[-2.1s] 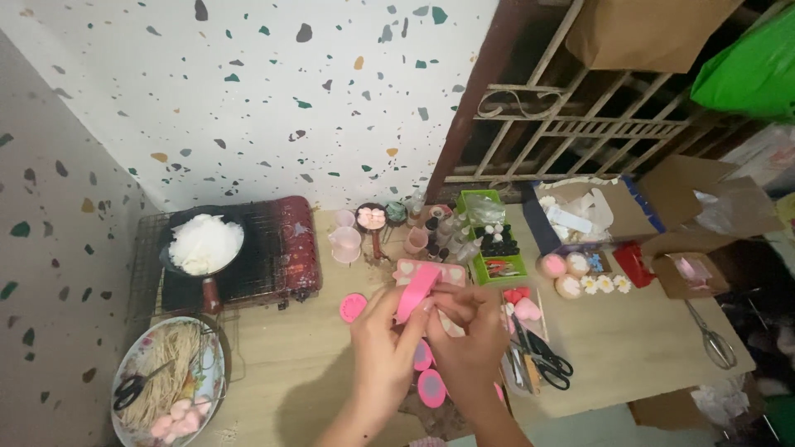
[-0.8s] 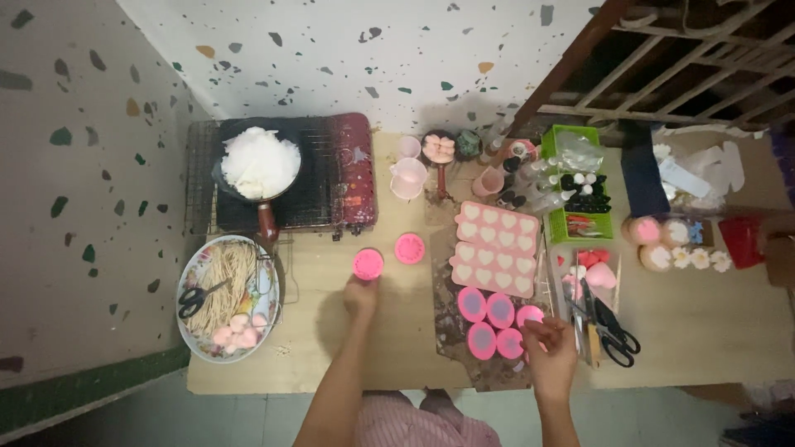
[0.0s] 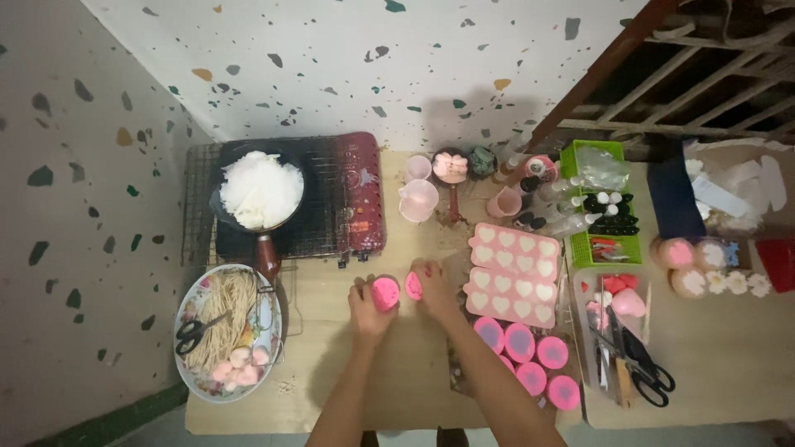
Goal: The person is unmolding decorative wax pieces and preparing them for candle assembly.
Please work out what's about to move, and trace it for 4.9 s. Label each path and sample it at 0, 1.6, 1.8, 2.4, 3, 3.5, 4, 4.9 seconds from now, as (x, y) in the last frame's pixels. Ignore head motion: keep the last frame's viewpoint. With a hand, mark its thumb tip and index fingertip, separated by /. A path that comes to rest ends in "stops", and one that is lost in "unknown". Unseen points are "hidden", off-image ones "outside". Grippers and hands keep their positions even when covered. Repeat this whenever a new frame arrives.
translucent beige silicone mold: (689, 283) (689, 283) (696, 268) (642, 310) (778, 377) (794, 408) (792, 403) outside
white wax daisy: hidden hidden hidden hidden (683, 344) (694, 363) (692, 360) (738, 403)
left hand: (398, 305)/(369, 276) (367, 336)/(355, 337) (402, 329)/(392, 330) (611, 324)/(596, 298) (711, 354)/(694, 326) (737, 382)/(730, 355) (727, 369)/(710, 344) (767, 419)/(762, 381)
right hand: (421, 295)/(415, 267) (678, 277)/(680, 280) (679, 273)/(673, 277) (607, 316)/(608, 296) (709, 336)/(689, 345) (726, 346)/(684, 344) (716, 362)/(681, 351) outside/(759, 390)

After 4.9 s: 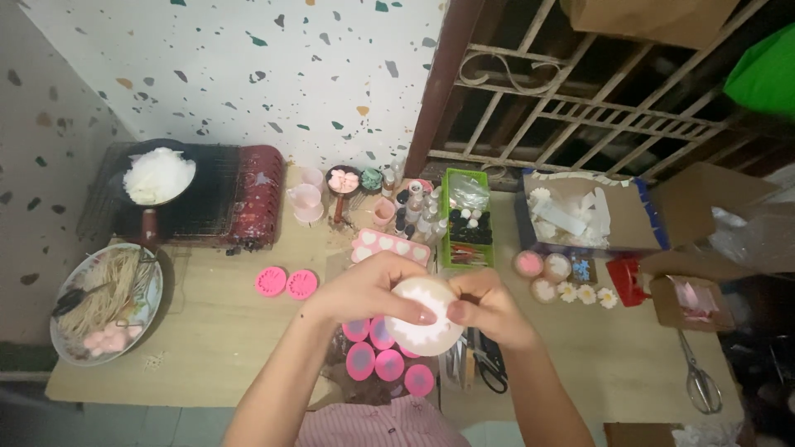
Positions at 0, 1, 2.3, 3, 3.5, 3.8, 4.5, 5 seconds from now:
translucent beige silicone mold: (424, 315) (430, 292) (422, 294) (429, 275) (421, 283) (427, 288) (425, 280) (427, 271)
white wax daisy: (422, 317) (427, 294) (421, 295) (429, 277) (423, 284) (428, 289) (426, 281) (428, 272)
left hand: (426, 320)/(439, 300) (437, 305)/(438, 293) (425, 296)/(437, 284) (426, 260)/(441, 259) (422, 280)/(430, 273) (422, 286)/(436, 277) (432, 279)/(437, 268) (434, 270)/(443, 260)
right hand: (452, 311)/(455, 316) (470, 270)/(439, 286) (446, 299)/(438, 299) (452, 294)/(442, 282) (444, 301)/(441, 305) (457, 308)/(444, 309) (446, 296)/(438, 292) (454, 296)/(445, 279)

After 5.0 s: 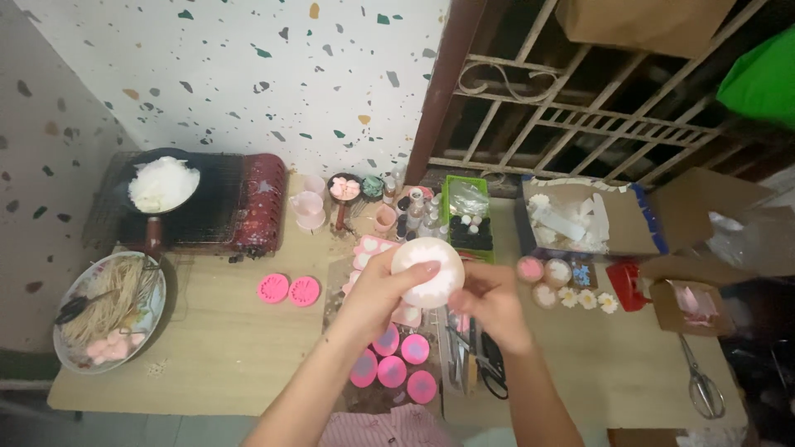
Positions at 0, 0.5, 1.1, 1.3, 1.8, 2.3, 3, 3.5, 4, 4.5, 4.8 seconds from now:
translucent beige silicone mold: (426, 272) (439, 300) (440, 304) (431, 295) (434, 313) (428, 313) (424, 280) (430, 290) (430, 287) (430, 292) (432, 294)
white wax daisy: (427, 273) (439, 302) (448, 312) (438, 300) (439, 316) (429, 316) (429, 283) (431, 287) (432, 286) (434, 291) (437, 295)
left hand: (433, 270)/(442, 261) (429, 269)/(448, 284) (443, 301)/(434, 300) (433, 283)/(425, 287) (426, 290)/(436, 293) (435, 323)/(439, 299) (428, 288)/(427, 272) (401, 274)/(413, 273) (402, 266)/(421, 268) (404, 272)/(420, 277) (414, 284)/(419, 282)
right hand: (453, 296)/(445, 280) (453, 341)/(452, 325) (448, 323)/(454, 289) (447, 314)/(441, 279) (485, 330)/(473, 302) (467, 301)/(454, 294) (460, 281)/(477, 249) (412, 318)/(470, 247) (412, 314)/(464, 244) (416, 319)/(459, 252) (421, 323)/(439, 264)

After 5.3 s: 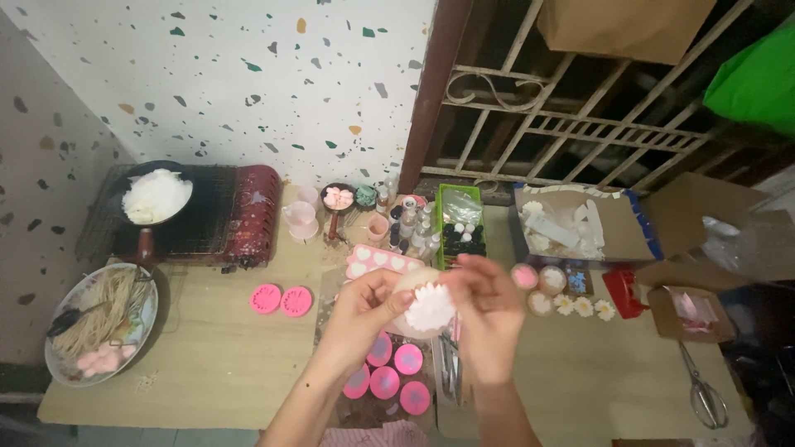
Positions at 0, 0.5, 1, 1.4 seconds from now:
translucent beige silicone mold: (424, 303) (422, 280) (414, 278) (414, 286)
white wax daisy: (430, 308) (424, 290) (424, 282) (432, 287)
left hand: (407, 295)/(416, 290) (405, 277)/(410, 275) (411, 300)/(404, 258) (408, 306)/(406, 256)
right hand: (453, 282)/(466, 258) (420, 315)/(431, 278) (420, 309)/(428, 253) (424, 309)/(437, 256)

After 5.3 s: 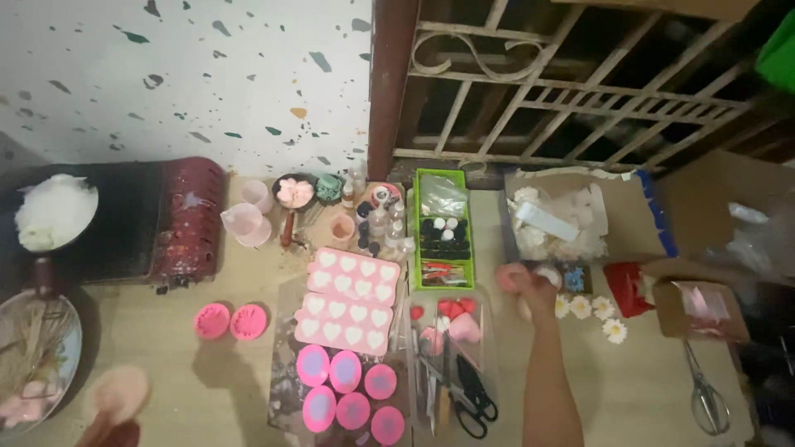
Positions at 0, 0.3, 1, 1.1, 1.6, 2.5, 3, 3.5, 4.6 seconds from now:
translucent beige silicone mold: hidden hidden outside outside outside outside outside outside (79, 437)
translucent mold with pink wax: (512, 277) (528, 280) (287, 372) (275, 370) stops
short candle wick: hidden hidden hidden hidden hidden (106, 400) outside outside outside
right hand: (529, 274)/(527, 267) (538, 285)/(530, 268) (301, 383)/(306, 343) (290, 378)/(294, 345) (133, 416)/(121, 415) (93, 425)/(94, 418) outside outside outside

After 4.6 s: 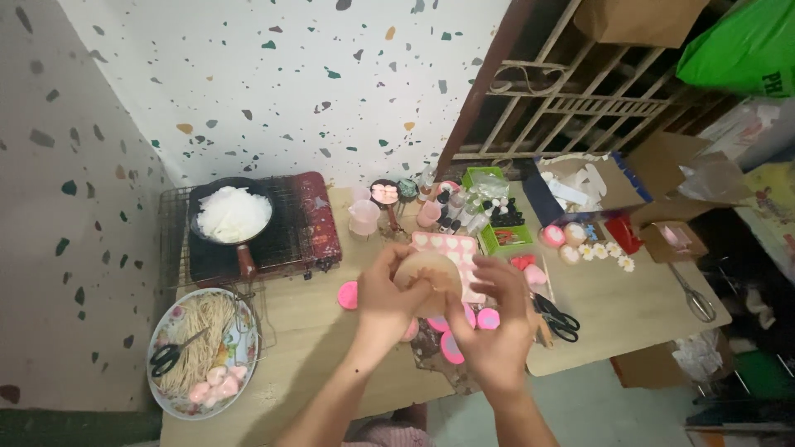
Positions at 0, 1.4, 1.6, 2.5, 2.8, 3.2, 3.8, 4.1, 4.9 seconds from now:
translucent beige silicone mold: (429, 283) (448, 279) (448, 277) (413, 258) (387, 296) (334, 320) (324, 306) (327, 307) (320, 305)
left hand: (425, 279)/(417, 255) (441, 281)/(437, 264) (438, 277)/(438, 262) (393, 255)/(401, 251) (373, 304)/(371, 295) (331, 330)/(328, 326) (337, 321)/(306, 296) (335, 326)/(313, 296) (351, 343)/(346, 339)
right hand: (449, 293)/(474, 272) (454, 295)/(454, 270) (452, 291)/(449, 265) (452, 249)/(448, 234) (398, 300)/(400, 295) (355, 317)/(355, 309) (351, 311)/(348, 277) (359, 316)/(349, 289) (395, 338)/(413, 309)

